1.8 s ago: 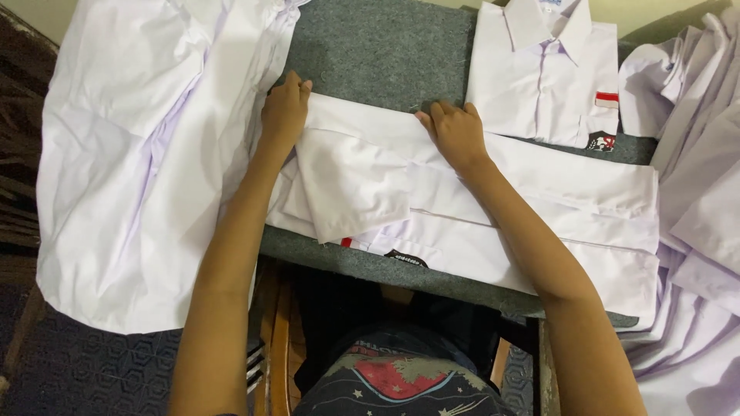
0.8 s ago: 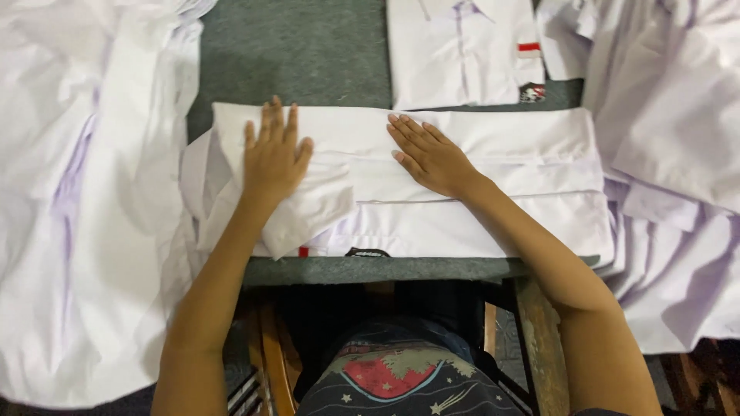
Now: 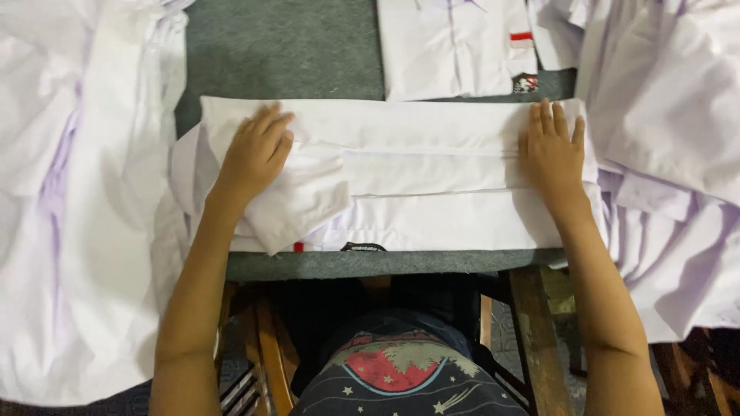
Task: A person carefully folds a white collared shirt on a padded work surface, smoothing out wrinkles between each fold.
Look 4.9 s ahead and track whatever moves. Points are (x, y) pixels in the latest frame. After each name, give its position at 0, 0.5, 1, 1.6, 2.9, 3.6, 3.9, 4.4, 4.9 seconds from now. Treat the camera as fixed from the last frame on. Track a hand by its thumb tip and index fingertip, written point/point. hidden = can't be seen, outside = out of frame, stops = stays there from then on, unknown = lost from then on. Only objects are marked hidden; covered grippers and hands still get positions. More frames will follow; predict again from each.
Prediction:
left hand: (291, 136)/(294, 117) (251, 176)/(261, 153) (244, 165)/(228, 126) (250, 142)/(246, 115) (295, 163)/(267, 123) stops
right hand: (521, 133)/(535, 105) (347, 197)/(320, 187) (337, 122)/(335, 128) (329, 125)/(322, 115) (321, 152)/(306, 128) (296, 159)/(284, 149) (338, 114)/(329, 87) (333, 110)/(330, 89) (322, 122)/(307, 95)

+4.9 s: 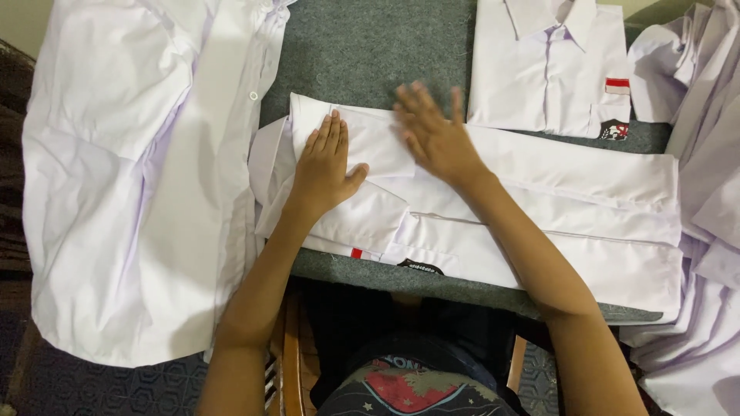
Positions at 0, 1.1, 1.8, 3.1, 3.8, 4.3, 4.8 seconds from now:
white collared shirt: (462, 208) (462, 208) (462, 208) (464, 198) (429, 197) (423, 195) (430, 191)
left hand: (363, 168)/(344, 125) (366, 166)/(342, 129) (562, 188)/(560, 185) (606, 143)/(617, 141) (550, 168)/(559, 155) (536, 166)/(546, 151) (581, 202)/(580, 203)
right hand: (402, 133)/(391, 105) (573, 200)/(573, 169) (642, 303)/(646, 308) (592, 296)/(606, 301) (553, 286)/(552, 267) (538, 284)/(535, 261) (589, 221)/(590, 205)

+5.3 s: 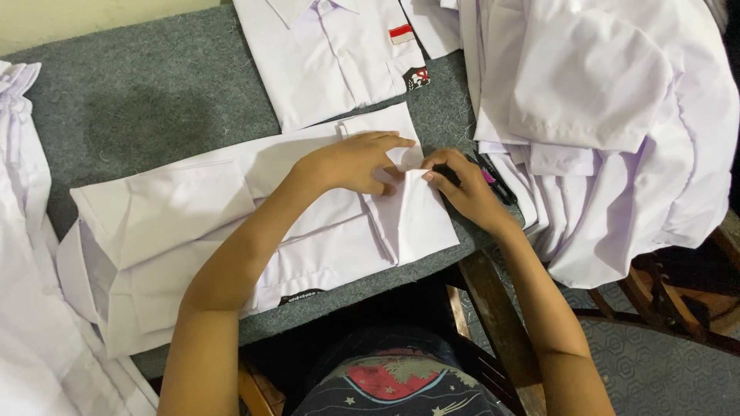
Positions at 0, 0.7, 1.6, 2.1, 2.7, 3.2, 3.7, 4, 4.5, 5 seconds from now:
left hand: (392, 194)/(399, 180) (376, 198)/(412, 175) (397, 154)/(411, 155) (427, 136)/(411, 138) (417, 162)/(421, 126) (403, 175)/(411, 137) (410, 160)/(418, 123) (411, 163)/(412, 119) stops
right hand: (424, 175)/(422, 169) (424, 185)/(426, 160) (431, 175)/(430, 167) (421, 171)/(427, 173) (421, 184)/(423, 159) (395, 248)/(403, 208) (397, 202)/(411, 165) (395, 215)/(414, 176) (408, 240)/(411, 199) (360, 246)/(371, 201)

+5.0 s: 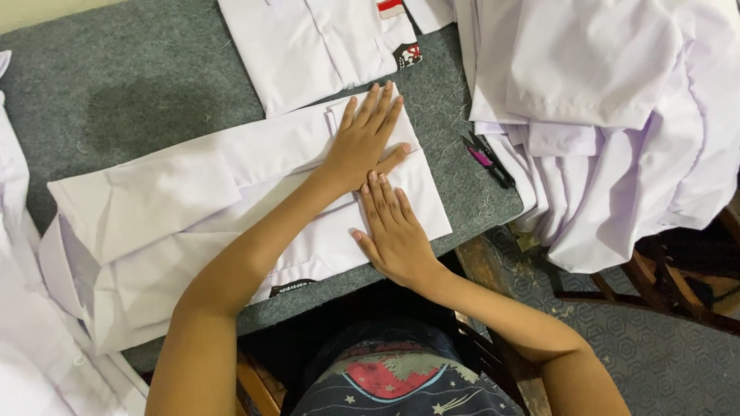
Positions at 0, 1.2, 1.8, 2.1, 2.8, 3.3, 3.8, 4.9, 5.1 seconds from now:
left hand: (409, 149)/(402, 99) (387, 161)/(370, 114) (398, 166)/(376, 118) (400, 157)/(377, 113) (420, 191)/(375, 147) (457, 240)/(427, 186) (454, 230)/(427, 184) stops
right hand: (352, 233)/(362, 186) (363, 145)/(367, 110) (376, 111)/(360, 91) (409, 115)/(392, 86) (363, 150)/(356, 109) (397, 118)/(405, 108) (386, 115)/(402, 90) (431, 82)/(429, 71) (439, 88)/(436, 70)

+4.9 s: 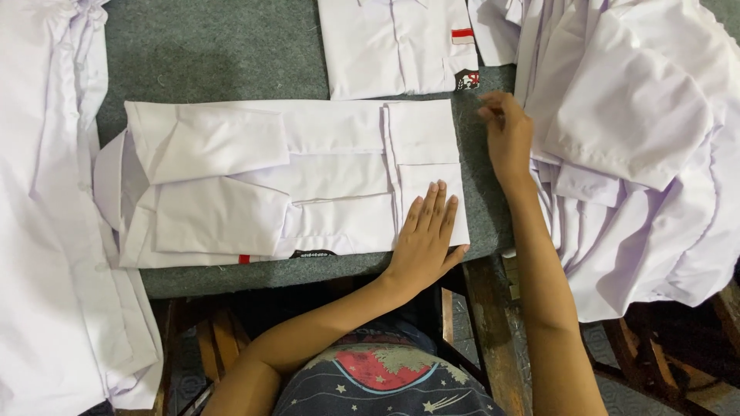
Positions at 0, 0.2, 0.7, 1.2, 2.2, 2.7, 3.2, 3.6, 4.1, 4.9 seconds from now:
white collared shirt: (291, 180) (291, 180) (291, 180) (291, 180) (291, 180) (294, 179) (307, 189) (332, 187) (382, 189) (324, 173)
left hand: (471, 243)/(459, 196) (471, 243)/(458, 195) (462, 248)/(457, 197) (467, 243)/(458, 197) (468, 236)/(463, 199) (450, 236)/(466, 197) (443, 263)/(472, 222) (459, 261)/(496, 223) (438, 264)/(472, 224) (248, 240)/(260, 218)
right hand: (481, 109)/(482, 99) (488, 115)/(491, 99) (320, 194)/(317, 140) (306, 214)/(298, 168) (441, 112)/(439, 98) (457, 115)/(446, 86) (459, 98)/(444, 85) (491, 104)/(487, 88) (526, 68)/(522, 72) (257, 93)/(271, 97)

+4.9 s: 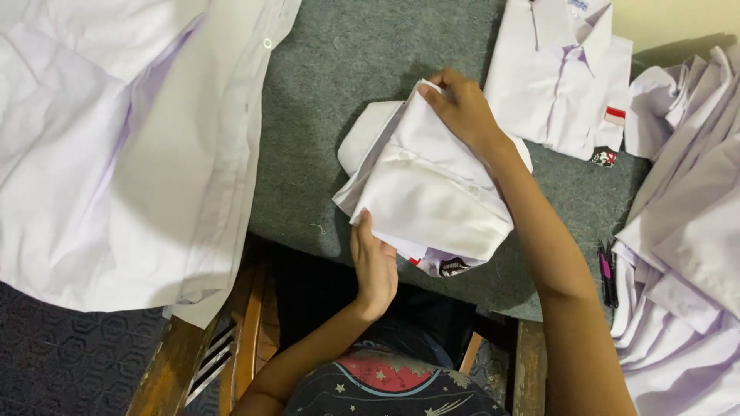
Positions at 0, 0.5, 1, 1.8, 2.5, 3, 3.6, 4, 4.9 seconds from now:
left hand: (365, 213)/(374, 197) (345, 203)/(358, 187) (344, 202)/(356, 186) (351, 205)/(355, 187) (424, 195)/(429, 154) (419, 180)/(431, 159) (412, 178)/(434, 153) (418, 175)/(436, 152) (436, 189)/(451, 159)
right hand: (423, 86)/(430, 94) (422, 85)/(428, 96) (424, 83)/(427, 96) (426, 81)/(432, 88) (425, 85)/(429, 90) (419, 269)/(424, 264) (469, 292)/(436, 272) (467, 298)/(465, 306) (455, 288)/(450, 282)

